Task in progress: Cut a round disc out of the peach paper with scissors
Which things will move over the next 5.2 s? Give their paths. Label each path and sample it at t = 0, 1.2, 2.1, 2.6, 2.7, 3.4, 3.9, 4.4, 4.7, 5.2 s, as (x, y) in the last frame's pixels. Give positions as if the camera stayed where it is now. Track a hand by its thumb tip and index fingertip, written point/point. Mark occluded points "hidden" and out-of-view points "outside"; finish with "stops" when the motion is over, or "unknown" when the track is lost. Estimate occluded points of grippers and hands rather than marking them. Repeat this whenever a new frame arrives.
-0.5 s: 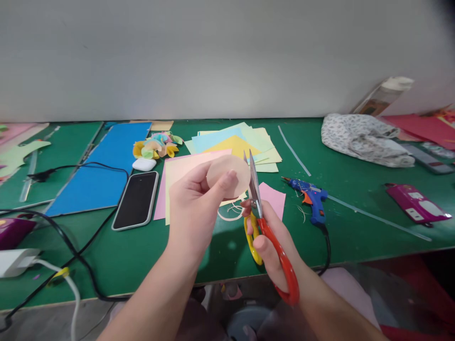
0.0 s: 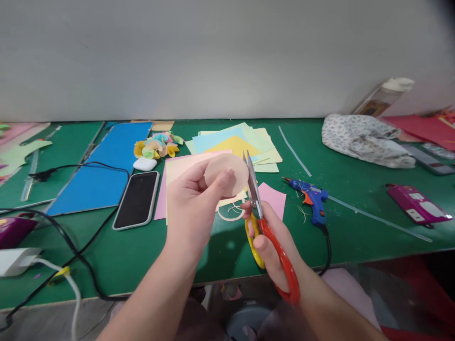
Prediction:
right hand: (254, 238)/(236, 210) (260, 242)/(237, 205) (256, 242)/(237, 209) (256, 242)/(236, 212) (255, 241)/(236, 212) (261, 251)/(239, 204) (260, 253)/(236, 204) (259, 243)/(237, 207) stops

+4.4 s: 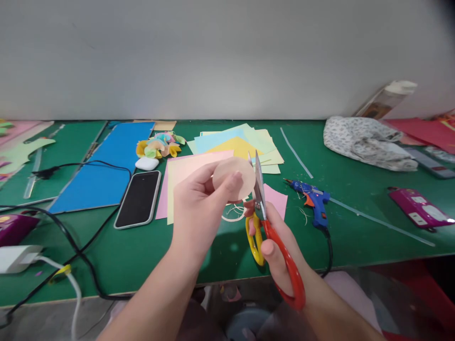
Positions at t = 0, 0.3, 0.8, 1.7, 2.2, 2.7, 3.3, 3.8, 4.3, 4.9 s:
round peach paper disc: (234, 179) (231, 178) (229, 176) (229, 176) (265, 204) (261, 202) (260, 202) (262, 200) (252, 183) (245, 176)
scissors with red and yellow handles: (264, 223) (263, 223) (262, 223) (263, 221) (306, 199) hidden hidden (300, 194) (293, 200) (267, 220)
left hand: (245, 170)/(240, 168) (243, 170)/(238, 167) (241, 169)/(234, 165) (240, 169)/(235, 168) (271, 210)/(265, 178) (252, 178)/(252, 166) (264, 199)/(260, 186) (272, 202)/(256, 170) (260, 182)/(243, 161) (251, 171)/(246, 174)
right hand: (263, 244)/(239, 207) (262, 243)/(239, 209) (260, 244)/(238, 211) (264, 255)/(241, 200) (277, 201)/(285, 181) unknown

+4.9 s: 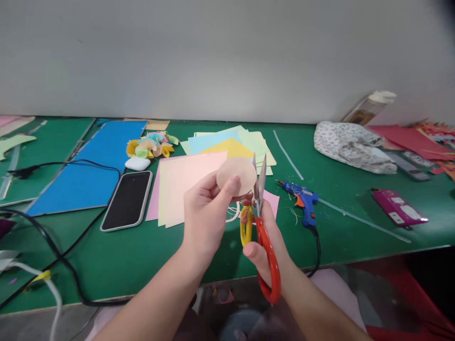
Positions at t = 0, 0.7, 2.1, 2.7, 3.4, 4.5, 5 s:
left hand: (243, 172)/(238, 176) (249, 177)/(244, 176) (249, 180)/(244, 181) (245, 176)/(241, 180) (247, 179)/(244, 182) (244, 176)/(238, 172) (245, 175)/(237, 169)
right hand: (244, 252)/(241, 198) (250, 239)/(243, 202) (255, 241)/(242, 201) (255, 241)/(242, 200) (255, 235)/(241, 201) (252, 230)/(238, 205) (253, 227)/(238, 207)

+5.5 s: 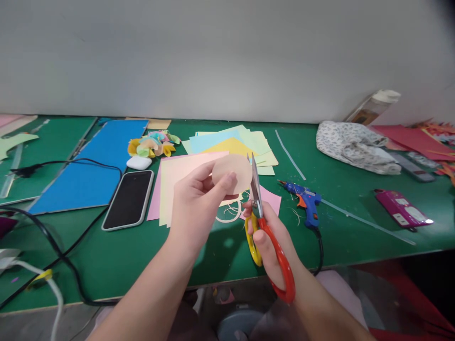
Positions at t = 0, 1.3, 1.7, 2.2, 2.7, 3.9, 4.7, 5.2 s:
round peach paper disc: (232, 174) (226, 172) (224, 172) (222, 171) (219, 170) (232, 180) (235, 179) (240, 180)
left hand: (242, 174)/(234, 164) (235, 169)/(226, 157) (232, 169)/(223, 155) (230, 169)/(217, 152) (224, 165)/(212, 149) (240, 176)/(230, 156) (247, 176)/(237, 171) (250, 179)/(244, 172)
right hand: (252, 228)/(239, 209) (248, 229)/(237, 211) (248, 230)/(238, 213) (247, 232)/(236, 215) (246, 235)/(235, 216) (257, 254)/(241, 202) (255, 262)/(242, 197) (258, 251)/(243, 201)

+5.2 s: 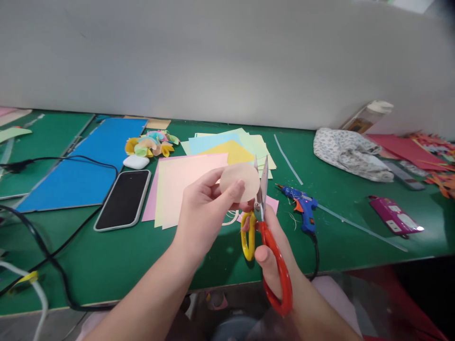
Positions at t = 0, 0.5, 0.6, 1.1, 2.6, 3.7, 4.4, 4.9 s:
round peach paper disc: (240, 183) (238, 182) (237, 182) (239, 182) (235, 180) (234, 180) (230, 179) (227, 177)
left hand: (250, 182)/(244, 175) (250, 181)/(242, 173) (250, 182)/(241, 173) (250, 182)/(242, 174) (246, 179)/(241, 172) (243, 176)/(238, 170) (239, 174)/(232, 165) (235, 171)/(228, 160)
right hand: (256, 255)/(242, 204) (259, 257)/(241, 207) (259, 259)/(241, 206) (257, 249)/(240, 207) (255, 248)/(239, 209) (255, 235)/(239, 211) (252, 235)/(237, 214) (249, 235)/(234, 215)

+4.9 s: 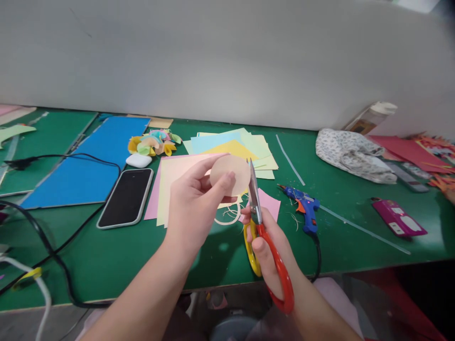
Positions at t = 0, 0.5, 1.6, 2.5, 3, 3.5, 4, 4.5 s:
round peach paper disc: (230, 176) (228, 175) (227, 174) (231, 178) (228, 177) (225, 175) (221, 173) (217, 172)
left hand: (239, 171)/(231, 160) (238, 169)/(227, 156) (239, 168)/(224, 153) (241, 172)/(230, 156) (238, 169)/(226, 153) (232, 168)/(222, 150) (228, 164)/(217, 148) (228, 164)/(213, 147)
right hand: (253, 235)/(236, 215) (251, 237)/(236, 217) (252, 245)/(235, 215) (259, 243)/(238, 213) (255, 241)/(236, 215) (253, 244)/(235, 218) stops

